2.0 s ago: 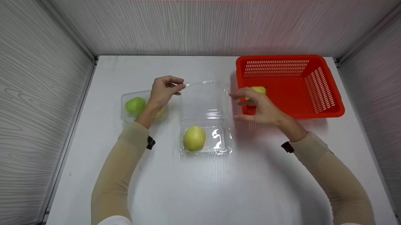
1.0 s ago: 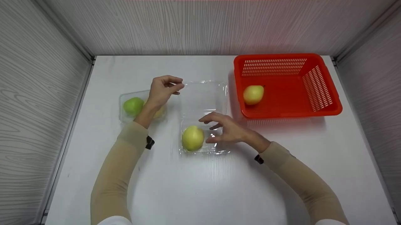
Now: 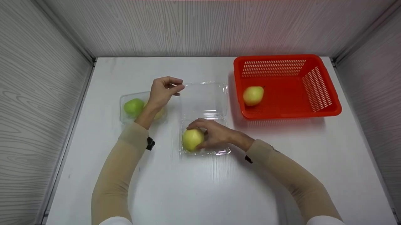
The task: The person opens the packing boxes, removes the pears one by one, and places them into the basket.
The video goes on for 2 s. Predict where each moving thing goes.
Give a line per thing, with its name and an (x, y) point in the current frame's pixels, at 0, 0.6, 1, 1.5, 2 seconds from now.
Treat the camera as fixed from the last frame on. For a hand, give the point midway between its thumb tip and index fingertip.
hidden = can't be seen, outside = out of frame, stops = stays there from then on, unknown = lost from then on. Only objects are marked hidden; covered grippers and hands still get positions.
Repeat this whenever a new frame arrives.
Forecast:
yellow pear: (194, 140) (195, 140) (198, 136) (207, 133) (224, 121)
right hand: (189, 137) (191, 137) (194, 133) (203, 130) (222, 118)

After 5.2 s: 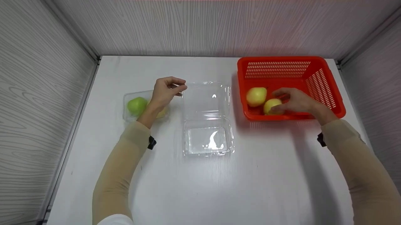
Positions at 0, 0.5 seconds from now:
right hand: (268, 99) (270, 90)

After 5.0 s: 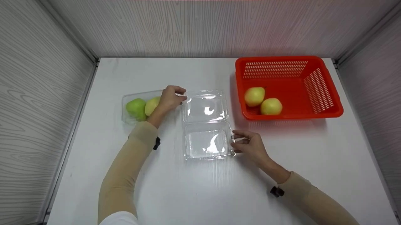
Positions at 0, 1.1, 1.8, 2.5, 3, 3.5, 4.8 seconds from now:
clear plastic clamshell box: (207, 124) (207, 120) (206, 116) (204, 106) (206, 102) stops
left hand: (183, 92) (185, 109) (183, 121) (182, 112) (183, 106) (184, 104) (116, 107)
right hand: (229, 136) (228, 129) (227, 124) (226, 116) (226, 113) (230, 113) (177, 110)

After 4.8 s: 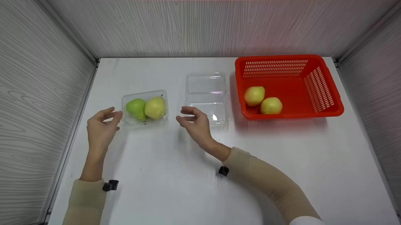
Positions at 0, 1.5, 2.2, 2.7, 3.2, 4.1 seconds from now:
clear plastic box with green and yellow pears: (145, 109) (145, 108) (145, 114) (144, 121) (147, 130) (159, 143)
left hand: (116, 107) (121, 110) (121, 115) (119, 122) (120, 131) (132, 144)
right hand: (177, 110) (162, 106) (163, 112) (163, 121) (165, 130) (179, 141)

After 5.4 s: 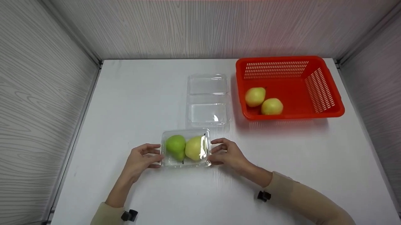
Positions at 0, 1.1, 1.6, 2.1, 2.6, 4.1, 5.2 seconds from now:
clear plastic box with green and yellow pears: (186, 148) (210, 144) (215, 143) stops
left hand: (160, 149) (184, 143) (190, 143) (184, 145) (185, 147) (189, 148) (190, 149)
right hand: (207, 147) (230, 145) (236, 144) (238, 141) (213, 156) (194, 158) (194, 157)

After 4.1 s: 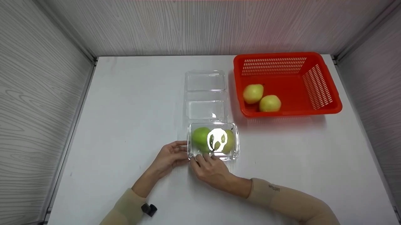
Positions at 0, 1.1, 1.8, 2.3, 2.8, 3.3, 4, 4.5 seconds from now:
right hand: (192, 156) (192, 155) (193, 157) (191, 155) (191, 153) (202, 153) (215, 152) (224, 151)

